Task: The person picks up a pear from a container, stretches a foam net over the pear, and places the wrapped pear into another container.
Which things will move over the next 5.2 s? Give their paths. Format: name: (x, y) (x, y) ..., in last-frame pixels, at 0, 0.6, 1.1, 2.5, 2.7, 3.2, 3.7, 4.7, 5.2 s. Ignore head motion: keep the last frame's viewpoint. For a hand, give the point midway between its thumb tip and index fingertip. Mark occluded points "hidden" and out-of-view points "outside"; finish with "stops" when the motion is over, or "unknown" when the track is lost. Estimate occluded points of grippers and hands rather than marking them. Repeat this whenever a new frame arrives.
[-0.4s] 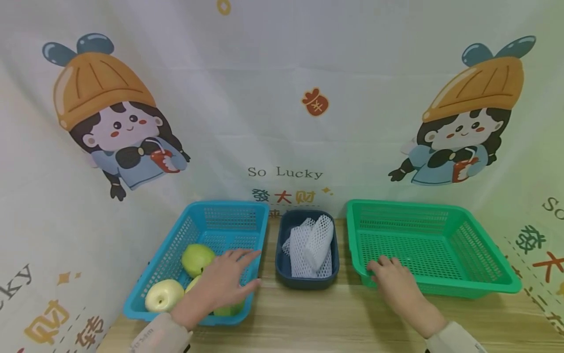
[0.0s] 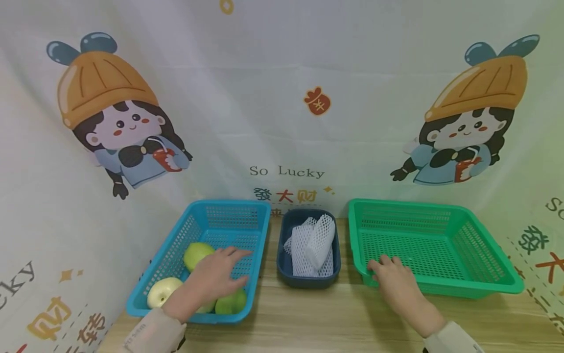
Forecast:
green pear: (230, 302) (230, 302) (230, 302) (232, 287) (231, 283) (236, 274) (251, 271) (299, 295) (307, 317)
left hand: (247, 258) (235, 275) (235, 283) (233, 273) (232, 270) (237, 260) (250, 259) (294, 282) (304, 301)

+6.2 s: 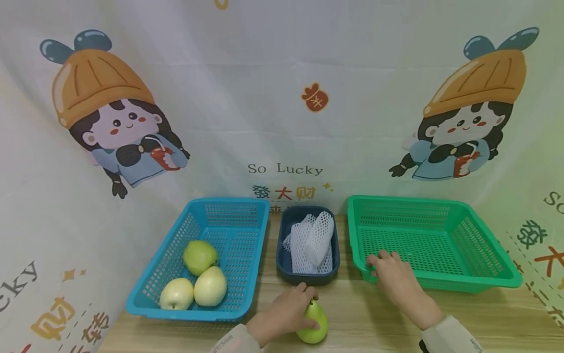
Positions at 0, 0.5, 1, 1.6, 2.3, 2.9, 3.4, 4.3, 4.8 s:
left hand: (309, 304) (307, 303) (299, 303) (264, 292) (233, 305) stops
right hand: (357, 264) (357, 264) (357, 264) (357, 265) (357, 265) (357, 264) (345, 255) (298, 250) (307, 250)

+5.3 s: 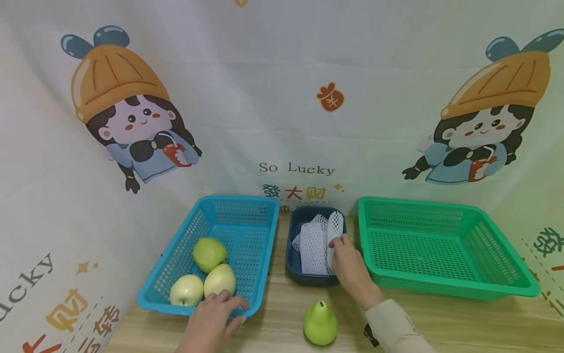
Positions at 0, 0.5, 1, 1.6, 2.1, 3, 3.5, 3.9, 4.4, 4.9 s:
white foam net sleeve: (335, 237) (331, 236) (330, 236) (327, 251) (336, 274) (330, 303) (328, 310) stops
left hand: (244, 305) (243, 306) (243, 306) (244, 305) (243, 306) (243, 305) (243, 306) (263, 297) (298, 314) (307, 313)
right hand: (324, 244) (330, 241) (333, 239) (342, 239) (340, 248) (320, 272) (317, 276) stops

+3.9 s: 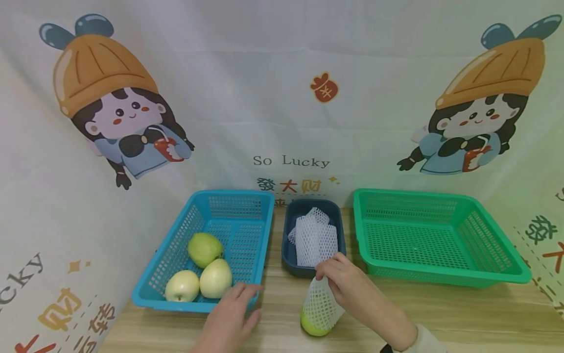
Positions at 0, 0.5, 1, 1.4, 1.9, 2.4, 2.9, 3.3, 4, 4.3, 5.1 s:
green pear: (317, 318) (317, 318) (318, 317) (318, 317) (319, 318) (319, 316) (320, 315) (318, 314) (319, 315) (318, 316) (330, 307)
left hand: (259, 291) (295, 306) (304, 305) (306, 306) (306, 307) (306, 306) (303, 305) (300, 306) (296, 300) (295, 303) (303, 307)
right hand: (313, 268) (313, 270) (313, 272) (311, 274) (322, 257) (324, 288) (314, 296) (310, 297) (310, 299) (311, 301) (319, 295)

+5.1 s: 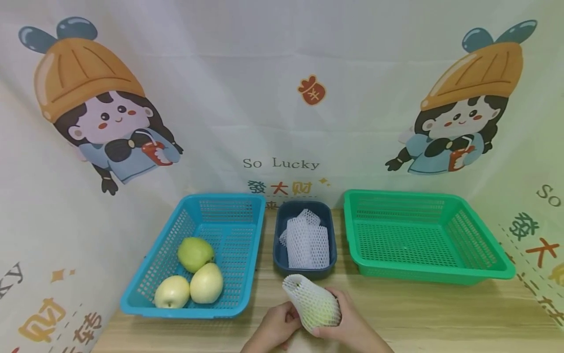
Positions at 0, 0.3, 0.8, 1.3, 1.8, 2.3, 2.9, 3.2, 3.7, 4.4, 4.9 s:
green pear: (321, 309) (318, 306) (329, 299) (324, 309) (321, 314) (323, 314) (324, 316) (324, 316) (323, 317) stops
white foam net sleeve: (312, 303) (307, 301) (319, 299) (315, 310) (312, 315) (317, 314) (321, 316) (321, 316) (321, 317) (318, 322) (320, 321)
right hand: (311, 298) (309, 294) (318, 288) (316, 296) (315, 298) (320, 296) (325, 298) (324, 298) (326, 293) (311, 310) (311, 309)

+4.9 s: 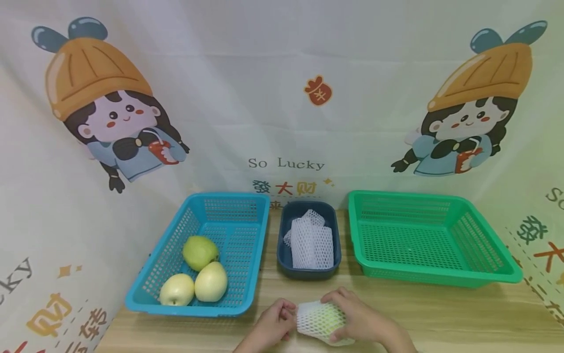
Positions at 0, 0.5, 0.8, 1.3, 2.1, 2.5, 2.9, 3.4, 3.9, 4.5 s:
green pear: (326, 322) (327, 322) (330, 322) (331, 321) (328, 321) (327, 321) (334, 303) (346, 266) (364, 242) (390, 228)
white foam net sleeve: (323, 322) (325, 322) (327, 322) (328, 321) (325, 321) (325, 321) (331, 303) (343, 266) (360, 242) (388, 228)
left hand: (290, 305) (281, 295) (256, 290) (237, 302) stops
right hand: (315, 310) (317, 310) (319, 309) (321, 309) (319, 311) (318, 310) (324, 293) (337, 259) (351, 235) (374, 221)

